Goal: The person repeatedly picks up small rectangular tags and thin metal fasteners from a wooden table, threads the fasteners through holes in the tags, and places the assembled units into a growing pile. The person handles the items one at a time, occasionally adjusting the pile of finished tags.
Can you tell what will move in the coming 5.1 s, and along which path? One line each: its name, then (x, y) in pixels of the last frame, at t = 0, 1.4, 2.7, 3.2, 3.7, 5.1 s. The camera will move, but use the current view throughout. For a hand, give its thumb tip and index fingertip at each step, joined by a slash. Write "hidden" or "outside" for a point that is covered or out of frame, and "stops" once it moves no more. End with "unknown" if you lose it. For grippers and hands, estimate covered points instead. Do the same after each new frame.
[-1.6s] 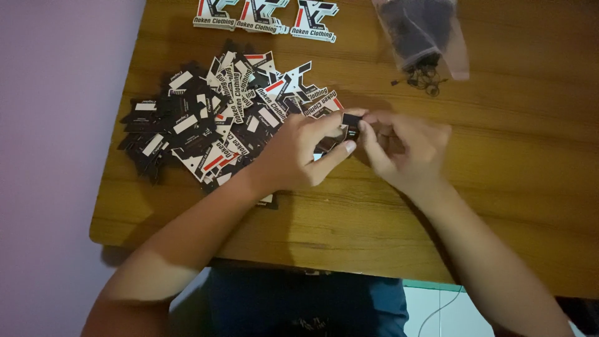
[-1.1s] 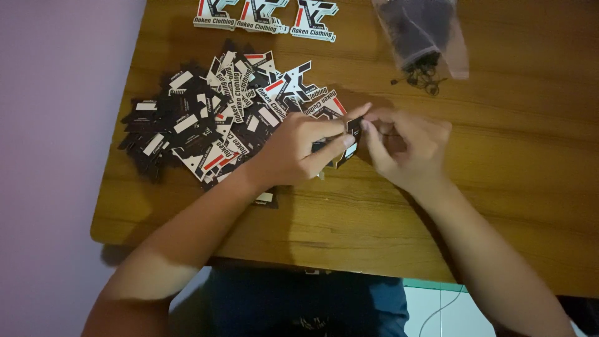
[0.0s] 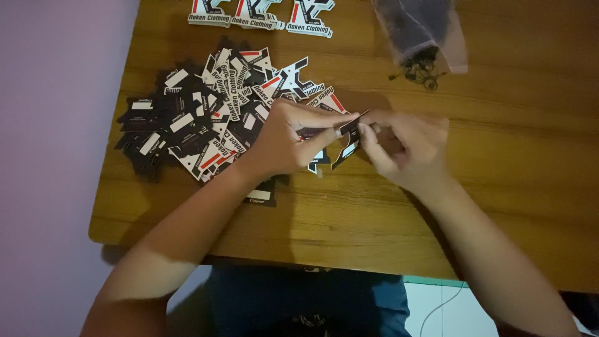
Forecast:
Noken Clothing hang tag with black back: (348, 143) (346, 154) (322, 127) (307, 110) (310, 95) (350, 109)
thin black string fastener: (363, 116) (357, 131) (363, 103) (367, 86) (362, 76) (368, 93)
left hand: (340, 132)/(354, 121) (340, 129)/(348, 130) (320, 104)/(325, 105) (296, 98)/(303, 98) (296, 81)/(295, 87) (330, 99)/(333, 97)
right hand: (368, 121)/(361, 119) (357, 127)/(353, 128) (393, 103)/(392, 105) (425, 81)/(426, 88) (421, 79)/(424, 84) (411, 86)/(414, 81)

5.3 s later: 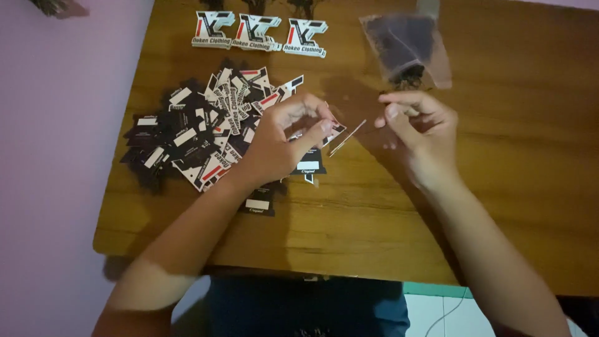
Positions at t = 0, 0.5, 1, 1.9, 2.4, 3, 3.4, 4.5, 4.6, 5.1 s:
Noken Clothing hang tag with black back: (348, 138) (338, 153) (329, 150) (341, 153) (353, 183) (347, 180) (348, 184) (339, 179) (338, 177) (343, 176)
thin black string fastener: (360, 114) (352, 130) (354, 133) (358, 127) (359, 138) (364, 137) (363, 134) (362, 136) (362, 134) (350, 137)
left hand: (331, 125)/(332, 124) (335, 133)/(340, 132) (341, 135)/(340, 132) (349, 150)/(348, 133) (356, 170)/(360, 163) (354, 169)/(352, 163) (348, 161)/(350, 161) (343, 156)/(342, 162) (342, 152)/(338, 155) (343, 154)/(342, 158)
right hand: (388, 106)/(385, 99) (351, 134)/(353, 117) (353, 139)/(362, 122) (354, 134)/(365, 114) (359, 133)/(365, 115) (370, 127)/(373, 111) (374, 122)/(369, 106) (380, 117)/(380, 115) (381, 117)/(382, 116) (382, 117)/(372, 105)

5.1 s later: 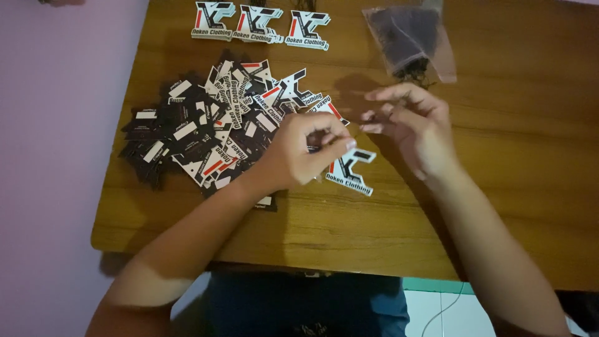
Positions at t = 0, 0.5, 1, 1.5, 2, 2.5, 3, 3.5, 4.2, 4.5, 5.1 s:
Noken Clothing hang tag with black back: (349, 170) (342, 129) (335, 133) (324, 145) (325, 141) (324, 139) (325, 137) stops
thin black string fastener: (357, 131) (324, 100) (324, 94) (307, 97) stops
left hand: (349, 148)/(348, 153) (327, 103)/(330, 110) (326, 96)/(331, 107) (303, 75)/(306, 95) (301, 75)/(305, 89) (294, 72)/(298, 83) (292, 71)/(296, 79) (296, 76)/(299, 83) (299, 79)/(304, 80) (299, 83)/(304, 77) (298, 76)/(298, 60)
right hand: (388, 111)/(378, 98) (339, 144)/(338, 142) (342, 146)/(338, 127) (330, 158)/(325, 140) (336, 153)/(328, 140) (338, 152)/(326, 151) (342, 154)/(330, 138) (351, 153)/(337, 138) stops

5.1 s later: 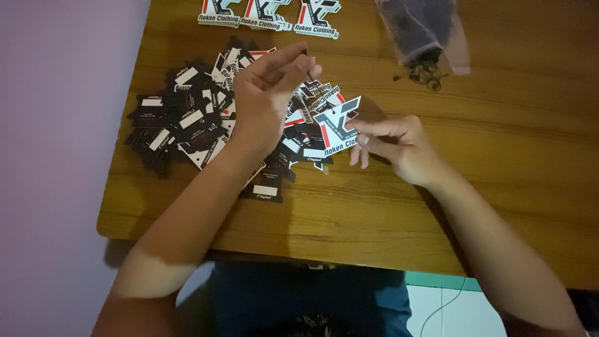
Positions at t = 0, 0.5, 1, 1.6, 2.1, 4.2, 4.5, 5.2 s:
Noken Clothing hang tag with black back: (338, 126) (341, 115) (338, 113) (337, 111) (338, 107) (318, 5) stops
thin black string fastener: (316, 83) (316, 79) (314, 79) (313, 75) (309, 72) outside hidden hidden
left hand: (309, 63)/(309, 47) (300, 56)/(304, 44) (296, 49)/(291, 29) (296, 50)/(294, 40) (291, 44)/(292, 48) outside unknown
right hand: (358, 142)/(344, 128) (357, 129)/(349, 116) (356, 131)/(358, 118) (355, 135)/(353, 118) (360, 125)/(358, 113) (330, 28)/(330, 15) (329, 31)/(329, 17) (327, 34)/(327, 16)

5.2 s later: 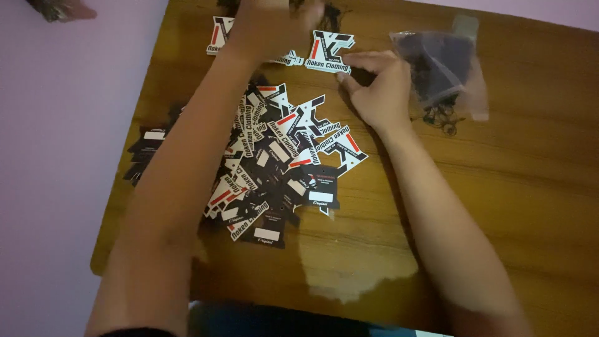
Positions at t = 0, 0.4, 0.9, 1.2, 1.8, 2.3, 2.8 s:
right hand: (340, 75)/(341, 58) (340, 74)/(347, 62) (341, 71)/(346, 63) (341, 72)/(346, 63) (335, 79)/(339, 63) (313, 118)/(298, 115) (306, 123)/(290, 122)

